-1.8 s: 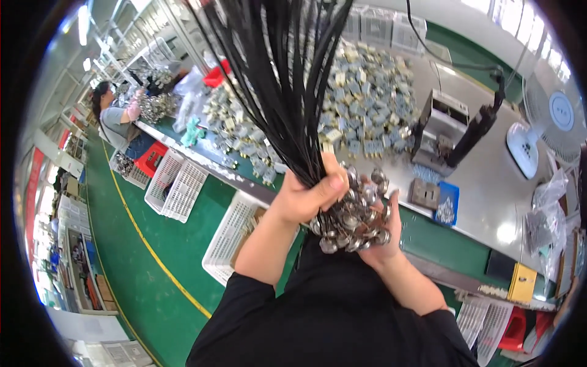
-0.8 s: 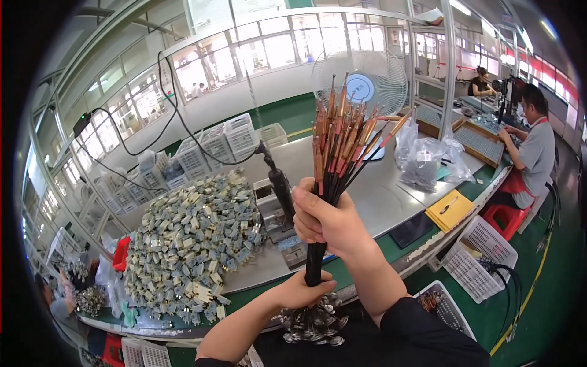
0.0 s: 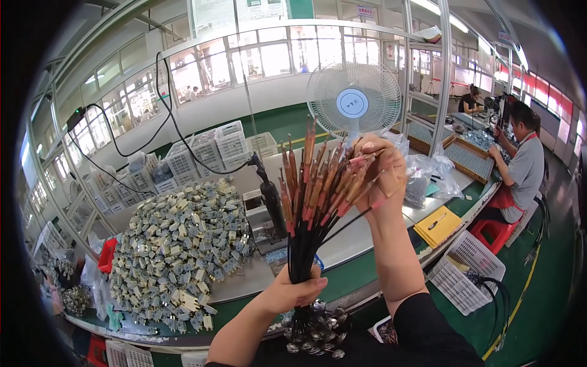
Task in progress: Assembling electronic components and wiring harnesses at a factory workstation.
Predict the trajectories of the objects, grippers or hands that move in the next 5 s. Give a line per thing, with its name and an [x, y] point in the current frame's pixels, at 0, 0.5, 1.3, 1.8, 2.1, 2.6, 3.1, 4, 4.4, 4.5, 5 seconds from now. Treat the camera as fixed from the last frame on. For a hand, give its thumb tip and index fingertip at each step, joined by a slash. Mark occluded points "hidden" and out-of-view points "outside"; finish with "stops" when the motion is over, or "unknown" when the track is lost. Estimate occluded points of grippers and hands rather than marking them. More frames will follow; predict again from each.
bundle of black wires with copper tips and metal discs: [303, 252] [297, 258] [290, 248] [283, 235] [285, 237] [335, 277] [328, 248] [323, 250] [326, 278] [321, 262] [293, 242]
left hand: [323, 279]/[308, 291] [332, 284]/[314, 293] [331, 270]/[319, 271] [324, 254]/[312, 268] [327, 252]/[309, 264] [358, 300]/[351, 303] [353, 254]/[347, 266] [341, 265]/[339, 271] [351, 305]/[364, 284] [346, 284]/[348, 273] [326, 248]/[323, 240]
right hand: [393, 153]/[362, 148] [384, 101]/[366, 129] [276, 221]/[282, 200] [327, 185]/[327, 191] [340, 182]/[337, 199] [298, 225]/[315, 240] [372, 192]/[362, 202] [321, 220]/[319, 228] [300, 247]/[288, 254] [352, 212]/[335, 215] [307, 266]/[299, 264]

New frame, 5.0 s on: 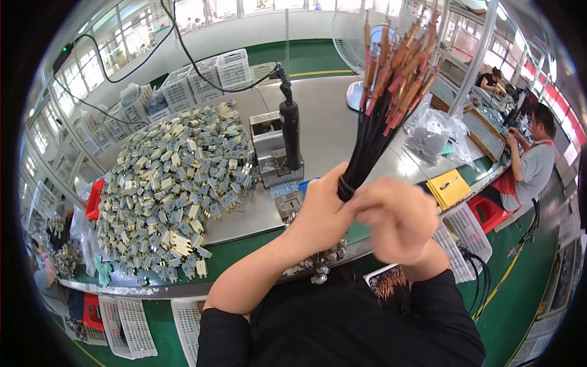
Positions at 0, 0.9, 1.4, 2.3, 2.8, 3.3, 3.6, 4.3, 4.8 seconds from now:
bundle of black wires with copper tips and metal discs: [350, 181] [328, 170] [331, 151] [365, 164] [362, 182] [348, 189] [343, 181] [342, 186] [338, 188]
left hand: [370, 191]/[364, 180] [326, 173]/[324, 209] [323, 160]/[342, 160] [349, 163]/[369, 176] [375, 218]/[370, 215] [367, 201]/[363, 205] [349, 218]/[341, 201] [370, 229]/[363, 225] [352, 214]/[347, 204]
right hand: [356, 214]/[348, 210] [349, 156]/[334, 167] [345, 144]/[335, 141] [355, 121]/[345, 113] [370, 110]/[359, 110] [331, 142]/[334, 149] [341, 142]/[347, 150] [341, 178]/[351, 185] [337, 184]/[344, 185]

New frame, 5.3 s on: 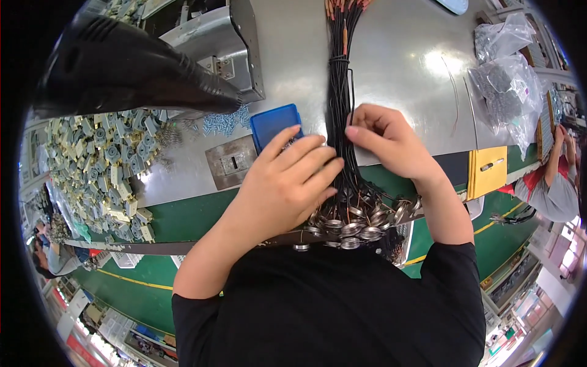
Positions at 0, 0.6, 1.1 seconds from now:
left hand: [327, 193]/[334, 167] [328, 178]/[344, 165] [327, 173]/[343, 160]
right hand: [352, 128]/[361, 134] [346, 140]/[362, 149] [354, 138]/[364, 145]

